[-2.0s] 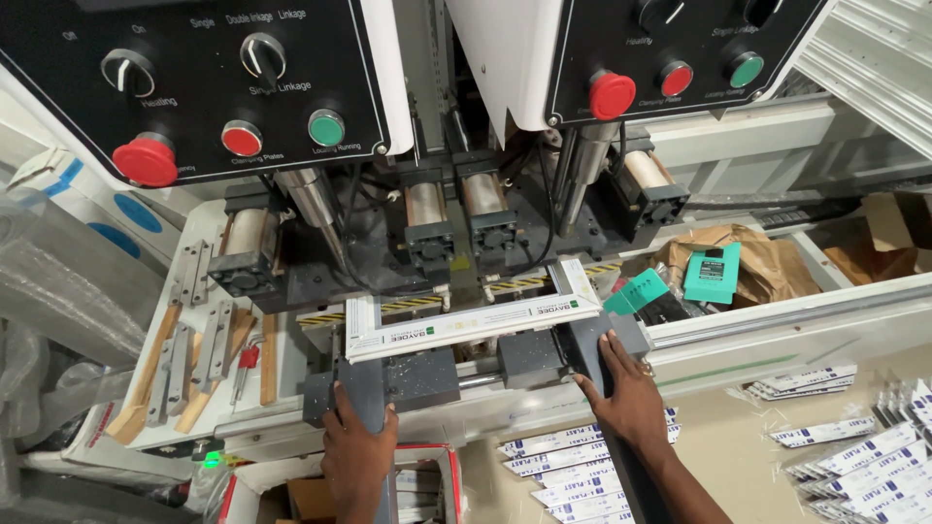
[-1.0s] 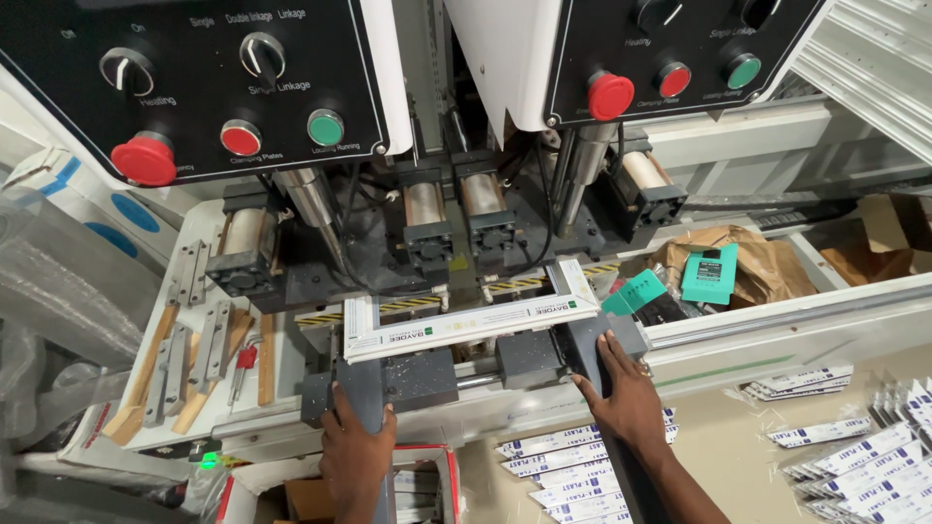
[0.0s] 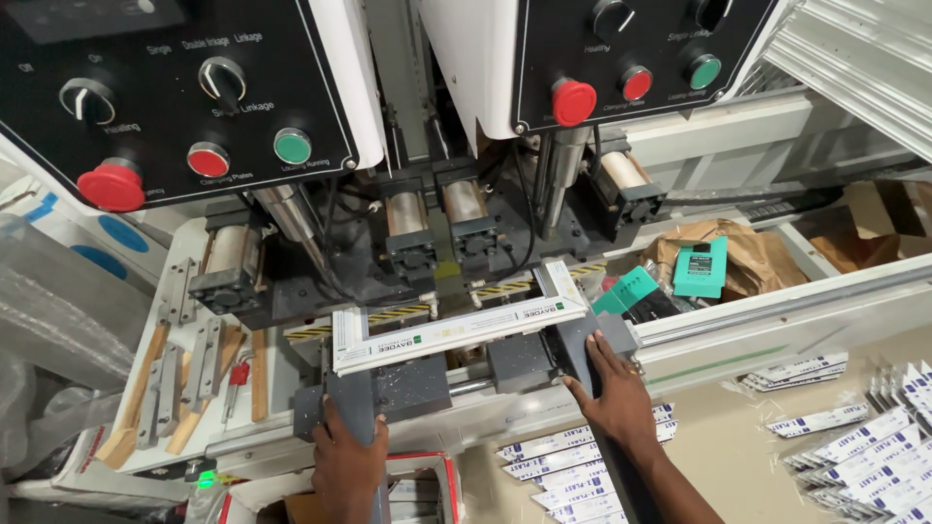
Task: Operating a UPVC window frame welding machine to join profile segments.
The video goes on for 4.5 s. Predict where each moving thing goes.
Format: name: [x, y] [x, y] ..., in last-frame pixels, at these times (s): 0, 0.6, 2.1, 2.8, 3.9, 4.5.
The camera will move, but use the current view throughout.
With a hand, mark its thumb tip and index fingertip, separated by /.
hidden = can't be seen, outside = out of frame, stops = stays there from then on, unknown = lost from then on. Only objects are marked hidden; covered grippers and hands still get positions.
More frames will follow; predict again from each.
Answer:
right hand: [567, 380]/[591, 337] [567, 380]/[591, 337] [570, 377]/[594, 335] [569, 376]/[593, 334] [573, 383]/[604, 330] [542, 394]/[535, 348]

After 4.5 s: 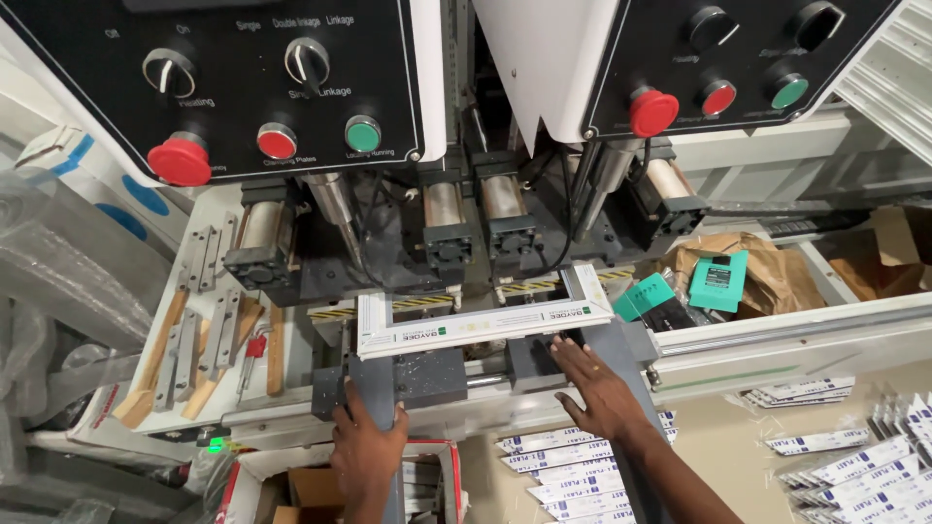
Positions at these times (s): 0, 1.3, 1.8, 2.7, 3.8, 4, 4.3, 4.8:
right hand: [560, 392]/[556, 346] [561, 392]/[552, 361] [563, 395]/[554, 367] stops

